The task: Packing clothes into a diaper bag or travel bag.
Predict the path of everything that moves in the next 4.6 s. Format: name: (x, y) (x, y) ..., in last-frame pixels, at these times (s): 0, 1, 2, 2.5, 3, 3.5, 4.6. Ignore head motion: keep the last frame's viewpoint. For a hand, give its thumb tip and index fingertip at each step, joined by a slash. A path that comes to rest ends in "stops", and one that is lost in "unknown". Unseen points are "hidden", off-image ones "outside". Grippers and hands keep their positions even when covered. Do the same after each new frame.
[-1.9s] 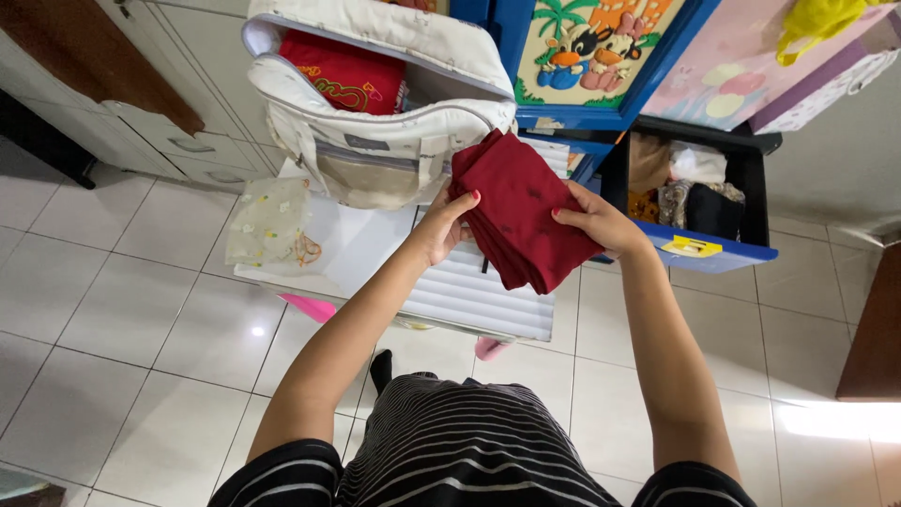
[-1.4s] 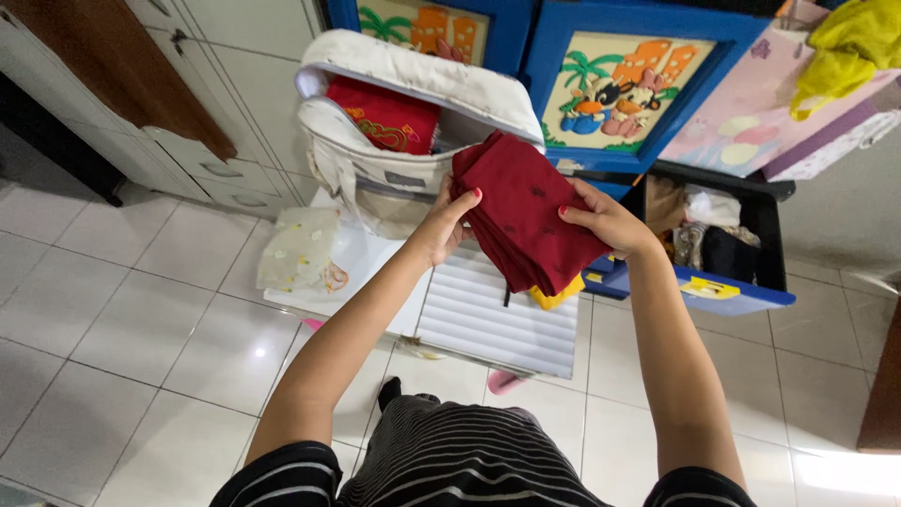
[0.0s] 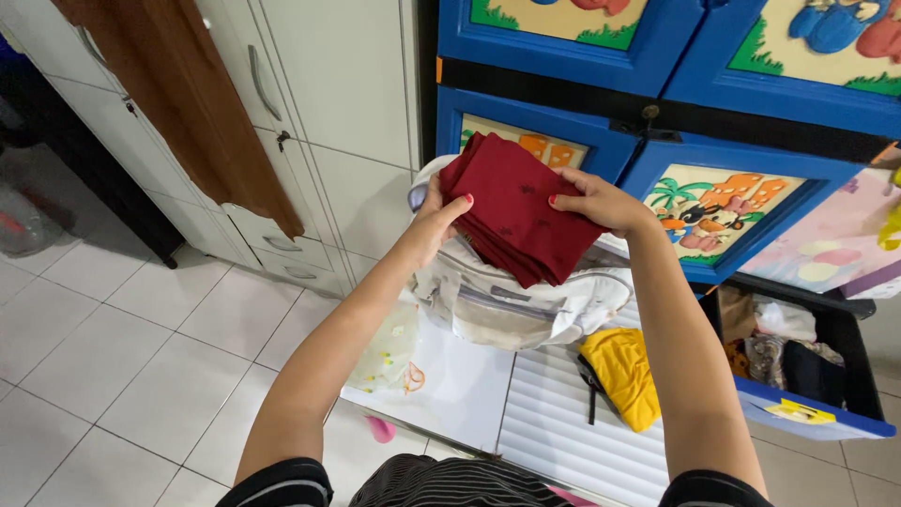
folded maroon garment: (515, 206) (497, 220) (482, 229) (483, 244) (486, 256) (484, 250) (495, 234)
white diaper bag: (514, 282) (514, 282) (529, 263) (528, 248) (531, 257) stops
left hand: (468, 197)/(457, 166) (465, 230)/(453, 184) (429, 174)/(455, 181) (424, 166)/(456, 166) (454, 211)/(457, 189) (445, 233)/(439, 211) (451, 218)/(462, 213)
right hand: (551, 202)/(538, 175) (526, 211)/(523, 186) (487, 234)/(481, 204) (482, 245)/(473, 214) (483, 241)/(474, 221) (481, 238)/(470, 215) (483, 228)/(470, 217)

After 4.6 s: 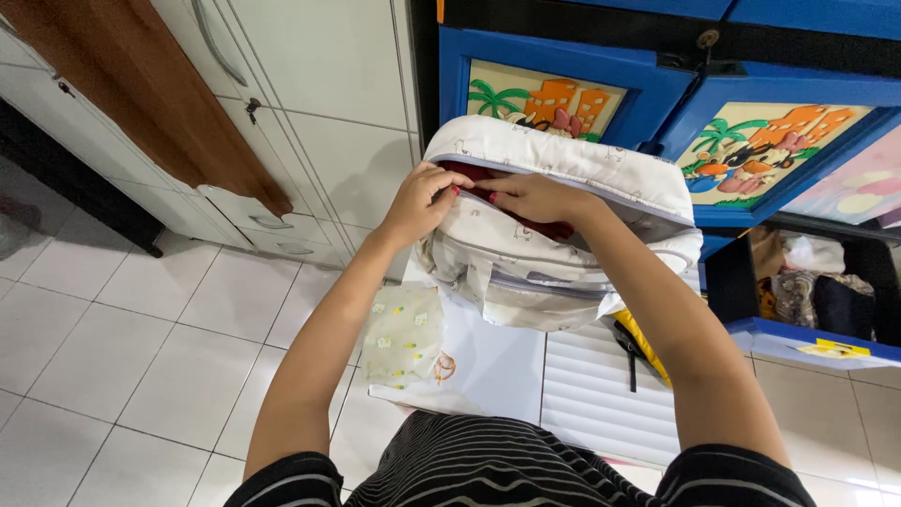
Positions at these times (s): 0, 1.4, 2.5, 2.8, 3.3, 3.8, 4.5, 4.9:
folded maroon garment: (507, 204) (529, 209) stops
yellow shorts: (641, 342) (641, 342) (641, 342) (641, 342) (641, 342) (656, 328) (628, 316) (624, 316)
left hand: (454, 192)/(467, 185) (476, 198)/(499, 183) (626, 251)/(655, 236) (674, 287)/(705, 275) (716, 357)/(742, 347) (699, 379)/(716, 366) (637, 357)/(639, 334) (625, 359)/(623, 328)
right hand: (492, 200)/(473, 185) (582, 198)/(559, 178) (734, 260)/(717, 233) (771, 293)/(758, 269) (795, 350)/(780, 326) (766, 370)/(753, 347) (668, 367)/(667, 340) (626, 368)/(646, 320)

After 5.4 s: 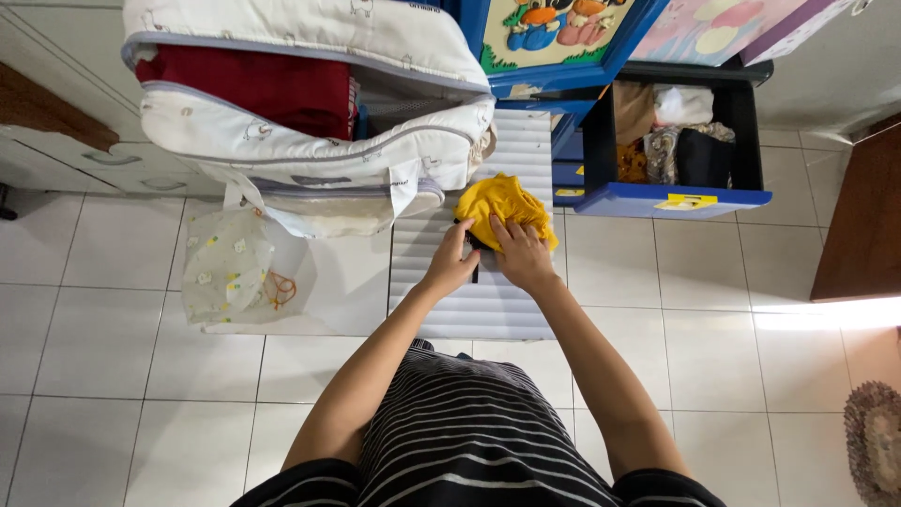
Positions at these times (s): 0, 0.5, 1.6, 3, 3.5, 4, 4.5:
yellow shorts: (504, 211) (494, 223) (503, 223) (481, 213) (451, 150) (412, 82) (338, 32)
left hand: (478, 251)/(472, 218) (466, 252)/(463, 237) (504, 236)/(520, 228) (441, 246)/(470, 216) (387, 177)/(415, 152) (297, 96)/(338, 72) (175, 34)/(220, 4)
right hand: (498, 253)/(493, 214) (499, 258)/(494, 236) (511, 282)/(513, 250) (523, 223)/(504, 200) (484, 152)/(465, 122) (413, 52)/(394, 20) outside

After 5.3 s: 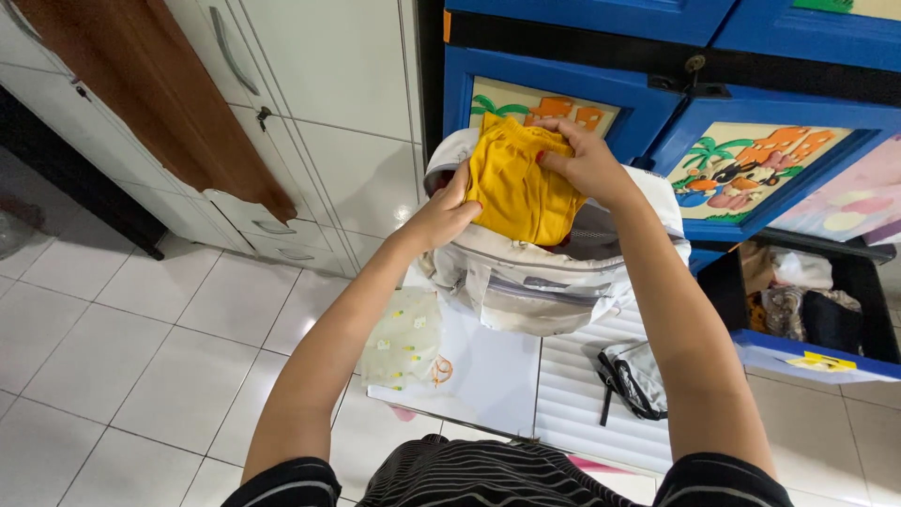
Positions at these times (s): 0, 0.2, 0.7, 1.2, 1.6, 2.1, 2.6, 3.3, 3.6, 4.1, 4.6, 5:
yellow shorts: (521, 182) (519, 188) (503, 205) (502, 204) (500, 204) (499, 202) (505, 171) (506, 192) (505, 198) (509, 195) (500, 215) (503, 212)
left hand: (479, 201)/(475, 151) (479, 201)/(473, 157) (444, 135)/(476, 135) (468, 154)/(484, 140) (476, 193)/(481, 152) (473, 187)/(480, 156) (474, 180)/(474, 151) (464, 222)/(461, 203) (455, 232)/(456, 215) (466, 215)/(461, 210) (470, 211)/(492, 170) (473, 208)/(488, 175)
right hand: (538, 159)/(533, 128) (538, 172)/(530, 132) (525, 189)/(513, 162) (517, 178)/(503, 140) (510, 181)/(512, 153) (484, 245)/(479, 186) (502, 171)/(500, 156) (489, 182)/(491, 175) (491, 177)/(495, 163) (472, 222)/(470, 187) (501, 221)/(489, 173) (510, 233)/(510, 175)

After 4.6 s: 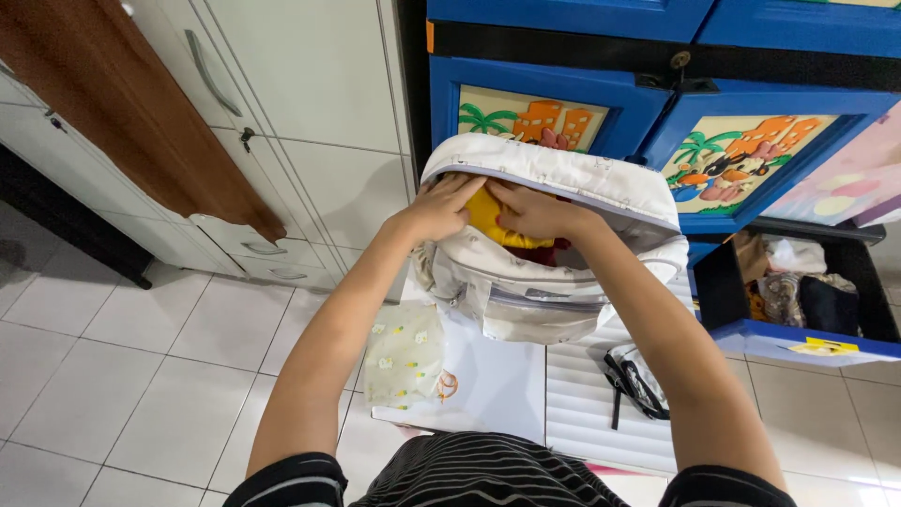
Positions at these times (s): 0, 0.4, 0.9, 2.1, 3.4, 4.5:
yellow shorts: (496, 215) (498, 212) (506, 212) (541, 217) stops
left hand: (465, 213)/(484, 171) (468, 210)/(480, 176) (470, 206)/(485, 180) (593, 265)/(614, 233) (703, 390)/(714, 363) (626, 382)/(589, 358)
right hand: (497, 222)/(482, 174) (507, 233)/(503, 175) (534, 225)/(524, 189) (686, 276)/(675, 231) (770, 381)/(757, 343) (679, 400)/(669, 371)

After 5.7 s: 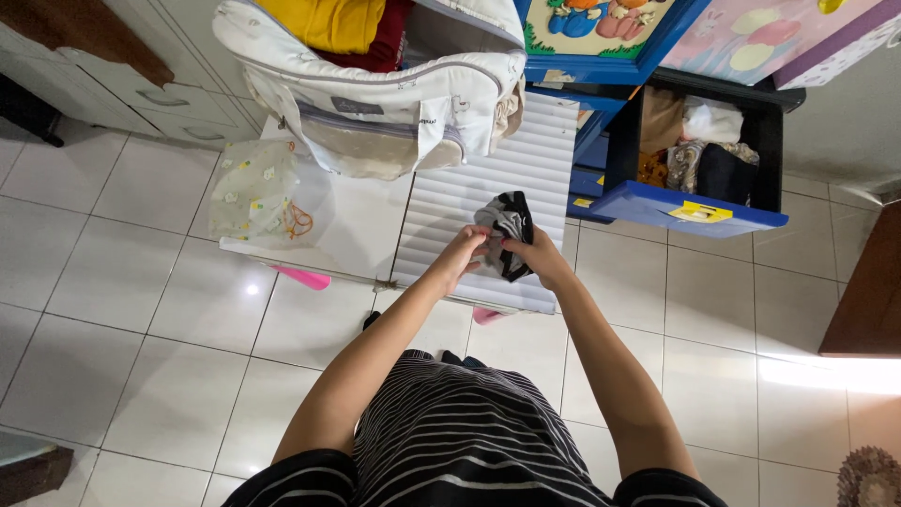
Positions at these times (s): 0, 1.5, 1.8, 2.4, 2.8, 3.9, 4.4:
gray garment with black trim: (507, 234) (529, 94) (512, 36) outside outside outside outside
white diaper bag: (377, 73) (377, 73) (377, 73) (387, 77) (400, 85) stops
left hand: (483, 237)/(489, 233) (409, 148)/(413, 109) (365, 90)/(367, 48) outside outside outside outside
right hand: (504, 243)/(504, 231) (533, 113)/(535, 84) (516, 56)/(518, 17) outside outside outside (257, 14)/outside

